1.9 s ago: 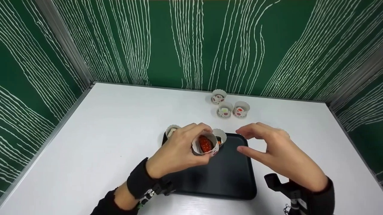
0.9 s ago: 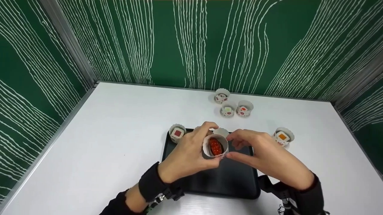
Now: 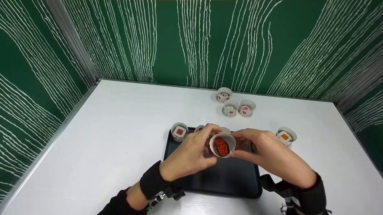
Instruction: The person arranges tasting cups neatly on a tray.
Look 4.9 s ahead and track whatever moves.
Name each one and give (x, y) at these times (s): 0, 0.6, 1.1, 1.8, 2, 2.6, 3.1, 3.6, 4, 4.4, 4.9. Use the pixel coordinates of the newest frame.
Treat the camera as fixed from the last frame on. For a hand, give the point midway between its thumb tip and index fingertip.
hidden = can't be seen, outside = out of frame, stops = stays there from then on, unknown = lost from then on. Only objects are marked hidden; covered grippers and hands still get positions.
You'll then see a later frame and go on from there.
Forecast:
paper cup with red roe sushi: (223, 146) (223, 144) (226, 143) (231, 145) (233, 146) (235, 148) (240, 148) (247, 146) (247, 143) (245, 142) (243, 141)
left hand: (227, 144) (226, 143) (225, 142) (227, 146) (229, 147) (231, 148) (223, 139) (218, 136) stops
right hand: (235, 146) (235, 146) (234, 145) (233, 144) (232, 146) (234, 148) (241, 148) (251, 145) (249, 142) (246, 141) (244, 144)

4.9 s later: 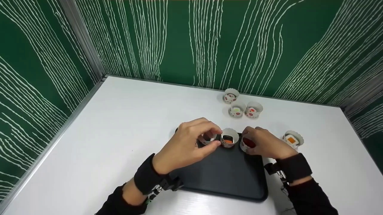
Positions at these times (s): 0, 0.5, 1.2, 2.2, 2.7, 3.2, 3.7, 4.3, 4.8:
left hand: (227, 138) (228, 139) (229, 139) (229, 139) (237, 113) (242, 98) (240, 96) (245, 97) (242, 99)
right hand: (250, 146) (249, 145) (250, 139) (260, 137) (281, 135) (296, 134) (300, 134) (297, 134) (296, 134)

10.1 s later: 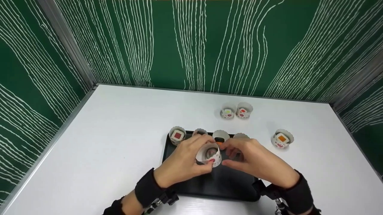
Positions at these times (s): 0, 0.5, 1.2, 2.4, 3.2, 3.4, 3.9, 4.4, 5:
paper cup with round pink-centered sushi roll: (209, 155) (212, 154) (216, 149) (225, 154) (202, 166) (194, 167) (178, 166) (175, 167) (175, 165)
left hand: (222, 152) (224, 154) (219, 146) (223, 155) (192, 131) (187, 128) (186, 129) (187, 129) (189, 123)
right hand: (229, 156) (228, 153) (227, 150) (227, 154) (210, 166) (202, 168) (188, 166) (182, 165) (184, 161)

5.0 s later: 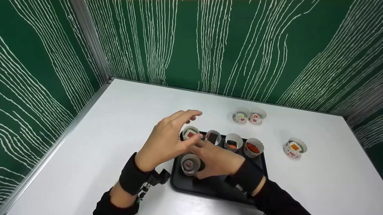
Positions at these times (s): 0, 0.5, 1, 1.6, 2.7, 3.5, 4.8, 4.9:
paper cup with green-centered sushi roll: (241, 115) (241, 115) (241, 115) (240, 115) (239, 116) (237, 114) (239, 147) (238, 149)
left hand: (209, 124) (212, 126) (215, 130) (217, 132) (216, 134) (217, 134) (229, 150) (231, 152)
right hand: (197, 160) (221, 140) (242, 115) (242, 113) (242, 117) (241, 116) (241, 146) (241, 148)

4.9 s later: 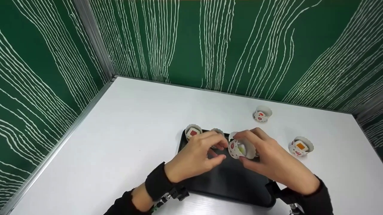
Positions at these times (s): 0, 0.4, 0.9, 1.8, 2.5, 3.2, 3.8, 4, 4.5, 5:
paper cup with green-centered sushi roll: (242, 148) (241, 152) (241, 152) (239, 151) (230, 151) (221, 161) (221, 163) stops
left hand: (234, 151) (236, 155) (237, 156) (236, 151) (239, 152) (235, 161) (232, 164) (232, 165) (228, 164) (228, 165)
right hand: (244, 147) (243, 150) (242, 150) (241, 150) (247, 151) (257, 161) (262, 159) stops

